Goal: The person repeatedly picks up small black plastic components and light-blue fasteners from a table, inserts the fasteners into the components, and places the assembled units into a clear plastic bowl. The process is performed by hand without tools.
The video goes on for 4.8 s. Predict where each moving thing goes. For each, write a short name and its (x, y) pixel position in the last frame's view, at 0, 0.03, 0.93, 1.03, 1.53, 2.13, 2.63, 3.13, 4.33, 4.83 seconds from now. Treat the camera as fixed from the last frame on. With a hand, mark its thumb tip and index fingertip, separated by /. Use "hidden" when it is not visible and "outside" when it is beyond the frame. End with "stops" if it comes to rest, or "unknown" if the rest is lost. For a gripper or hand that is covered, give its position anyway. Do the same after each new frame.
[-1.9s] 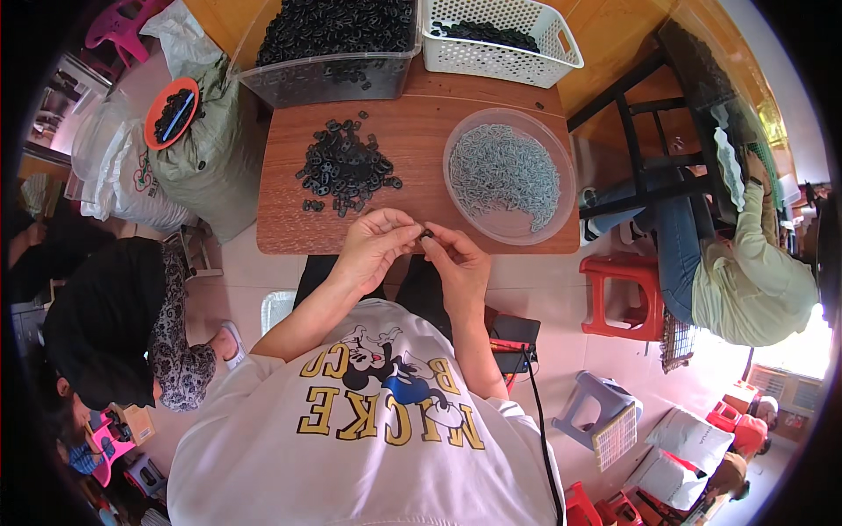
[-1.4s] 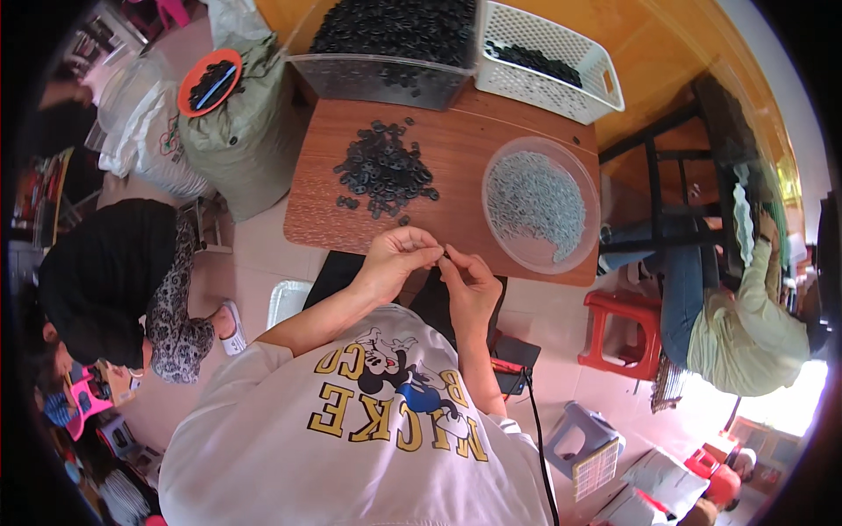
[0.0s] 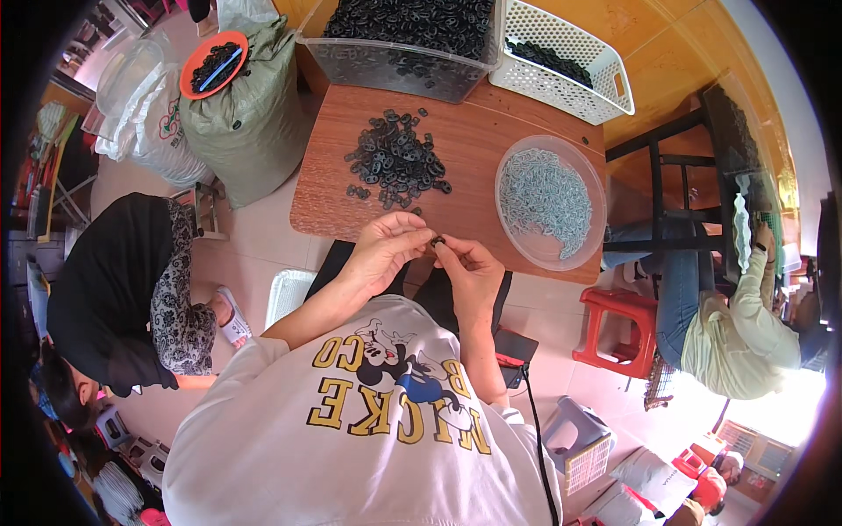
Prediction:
black plastic buckle base: (437, 241) (437, 241) (462, 233) (466, 233) (461, 225) (451, 213) (440, 220) (435, 219) (435, 229) (436, 226)
black plastic buckle cover: (443, 187) (443, 187) (443, 187) (442, 188) (436, 194) (425, 195) (434, 205) (435, 214) (437, 223) (436, 222)
small light-blue metal spring: (434, 241) (434, 241) (458, 230) (462, 230) (459, 222) (450, 209) hidden hidden hidden hidden
left hand: (421, 232)/(422, 224) (421, 232)/(422, 224) (432, 214)/(435, 196) (439, 200)/(448, 183) (435, 198)/(445, 181) (416, 198)/(425, 187) (421, 211)/(427, 198) (427, 228)/(433, 207) (424, 225)/(434, 215) (426, 235)/(436, 216)
right hand: (441, 247)/(442, 238) (441, 247)/(442, 238) (462, 239)/(466, 229) (467, 240)/(470, 228) (463, 233)/(465, 220) (457, 220)/(459, 209) (445, 223)/(446, 218) (441, 225)/(445, 203) (438, 238)/(442, 212) (440, 235)/(442, 212)

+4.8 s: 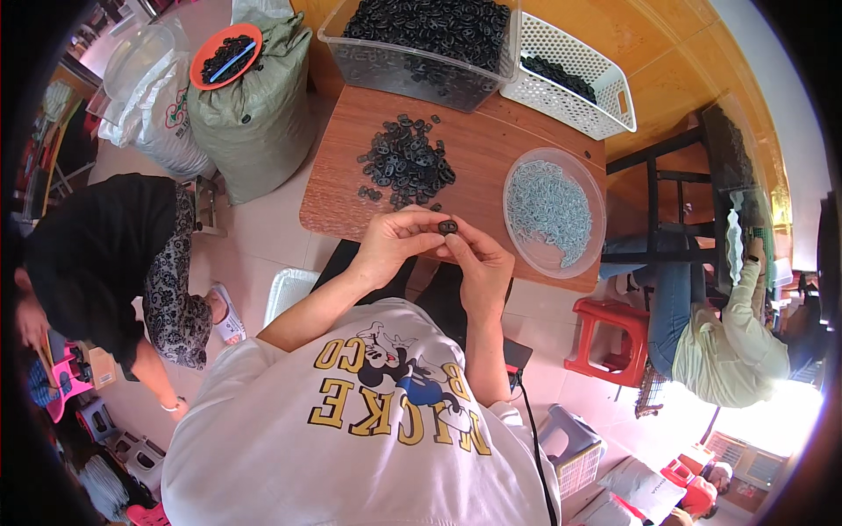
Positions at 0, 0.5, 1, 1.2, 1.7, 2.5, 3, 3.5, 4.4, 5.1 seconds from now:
black plastic buckle base: (447, 230) (447, 234) (588, 64) hidden hidden hidden hidden hidden hidden hidden
black plastic buckle cover: (447, 226) (447, 231) (588, 64) hidden hidden hidden hidden hidden hidden hidden
black plastic buckle base: (435, 206) (435, 206) (435, 206) (435, 206) (439, 211) (473, 301) (492, 292) (468, 233) (434, 235) (426, 240)
small light-blue metal spring: hidden hidden hidden hidden hidden hidden hidden (444, 225) (433, 234) (427, 239)
left hand: (437, 238)/(447, 221) (436, 241)/(444, 224) (418, 238)/(430, 216) (394, 244)/(406, 236) (399, 232)/(408, 226) (535, 238)/(535, 234) (548, 238)/(547, 234) (432, 214)/(437, 213) (424, 233)/(427, 225) (418, 239)/(422, 220)
right hand: (451, 239)/(454, 217) (450, 241)/(452, 223) (577, 77)/(592, 72) (503, 129)/(508, 121) (443, 213)/(449, 204) (472, 300)/(469, 293) (487, 293)/(490, 281) (468, 240)/(468, 225) (437, 243)/(436, 234) (432, 247)/(433, 242)

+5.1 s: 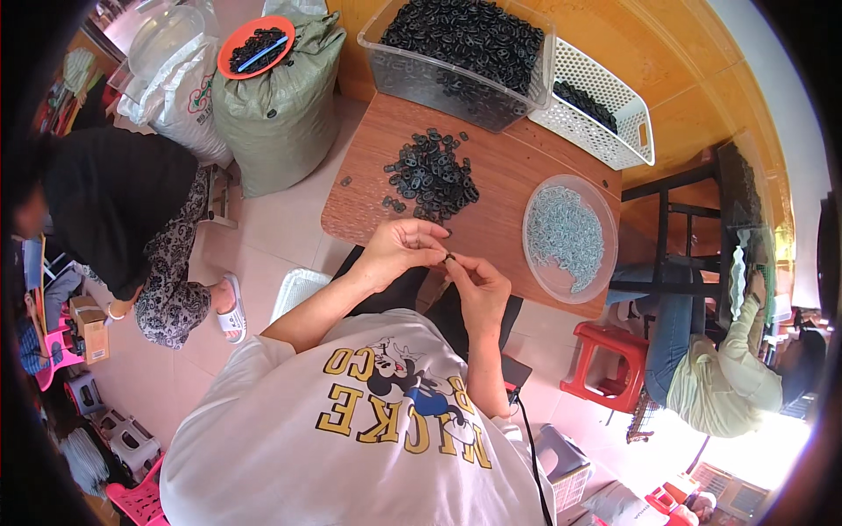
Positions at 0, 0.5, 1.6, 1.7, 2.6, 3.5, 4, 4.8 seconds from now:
black plastic buckle base: (449, 256) (454, 257) (467, 255) (467, 255) (463, 234) (459, 237) (458, 245) (456, 245)
left hand: (439, 254)/(444, 236) (422, 246)/(427, 230) (424, 200)/(421, 189) (426, 199)/(423, 188) (438, 216)/(447, 208) (443, 228)/(452, 214) (430, 216)/(438, 210) (438, 229)/(445, 222)
right hand: (452, 263)/(453, 258) (455, 262)/(455, 256) (470, 259)/(471, 252) (470, 260)/(471, 252) (466, 239)/(467, 228) (464, 243)/(466, 233) (461, 246)/(463, 240) (459, 247)/(462, 240)

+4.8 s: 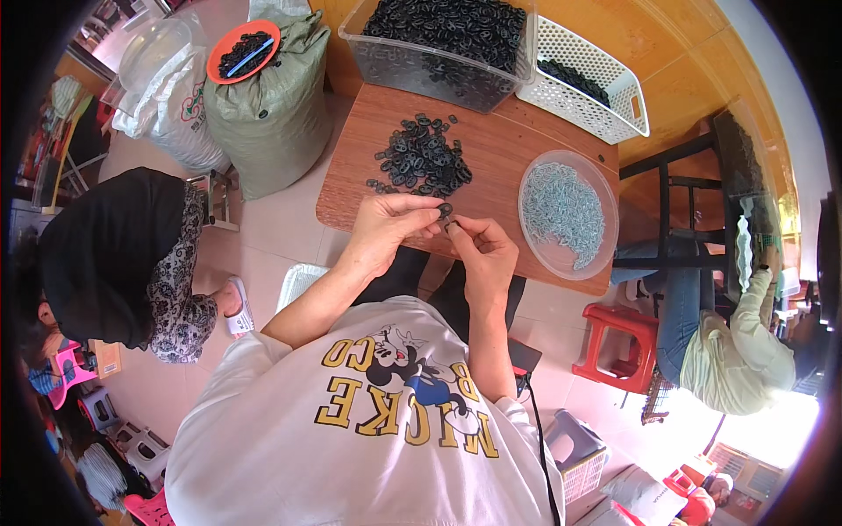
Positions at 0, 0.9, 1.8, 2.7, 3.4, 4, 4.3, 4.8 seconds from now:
black plastic buckle base: (453, 118) (453, 118) (453, 118) (453, 118) (453, 118) (465, 161) (473, 189) (485, 237)
left hand: (430, 211)/(437, 203) (437, 228)/(445, 209) (434, 234)/(443, 216) (454, 309)/(457, 306) (471, 250)/(470, 238) (461, 257)/(464, 246) (460, 232)/(464, 219) (429, 293)/(429, 280)
right hand: (454, 228)/(456, 220) (448, 233)/(451, 208) (443, 238)/(454, 215) (588, 90)/(596, 81) (474, 136)/(478, 130) (465, 124)/(471, 120) (477, 124)/(482, 125) (496, 235)/(487, 230)

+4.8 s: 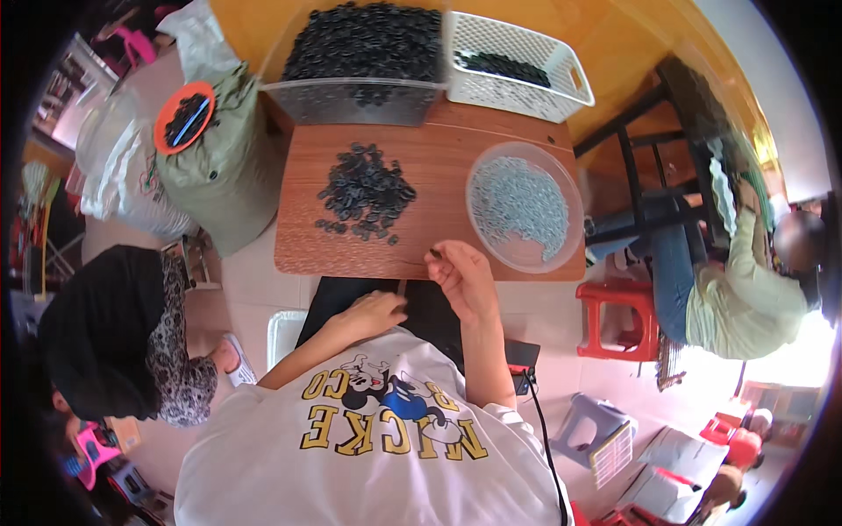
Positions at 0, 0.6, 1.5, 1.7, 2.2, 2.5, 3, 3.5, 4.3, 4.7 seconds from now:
black plastic buckle base: (435, 254) (431, 317) (437, 308) (439, 309) (469, 291) (429, 249) (408, 247) stops
small light-blue metal spring: hidden hidden hidden hidden (485, 233) (416, 242) (405, 246) stops
left hand: (404, 316)/(403, 302) (504, 234)/(504, 228) (511, 232)/(510, 227) (511, 235)/(508, 230) (478, 224)/(483, 223) (402, 239)/(410, 235) (391, 243)/(392, 235) (392, 246)/(393, 238) (391, 246)/(395, 241) (394, 247)/(394, 234)
right hand: (449, 247)/(439, 245) (439, 317)/(435, 309) (442, 309)/(440, 304) (443, 309)/(441, 305) (465, 292)/(467, 284) (431, 257)/(431, 243) (413, 253)/(412, 242) (415, 256)/(413, 247) (405, 252)/(404, 245) (407, 255)/(408, 248)

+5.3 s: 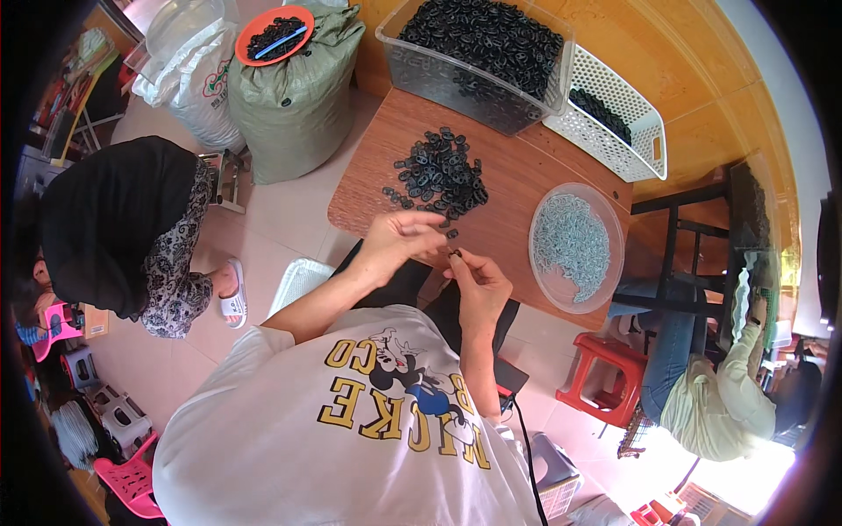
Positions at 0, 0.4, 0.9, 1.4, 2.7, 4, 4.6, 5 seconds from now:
black plastic buckle base: (455, 254) (463, 247) (457, 234) (463, 236) (461, 240) hidden hidden hidden
black plastic buckle cover: (388, 191) (405, 198) (427, 208) (451, 219) (462, 235) hidden hidden hidden
small light-blue metal spring: (453, 252) (460, 244) (454, 233) (459, 235) hidden hidden hidden hidden
left hand: (436, 235)/(439, 217) (403, 173)/(398, 164) (411, 183)/(413, 174) (440, 214)/(447, 206) (452, 248)/(458, 227) (310, 460)/(282, 471) (359, 486)/(374, 485) (544, 259)/(551, 255)
right hand: (458, 258)/(459, 251) (464, 252)/(466, 246) (462, 241)/(465, 234) (466, 240)/(469, 231) (463, 248)/(470, 225) (615, 132)/(627, 129) (461, 235)/(462, 226) (459, 241)/(472, 226)

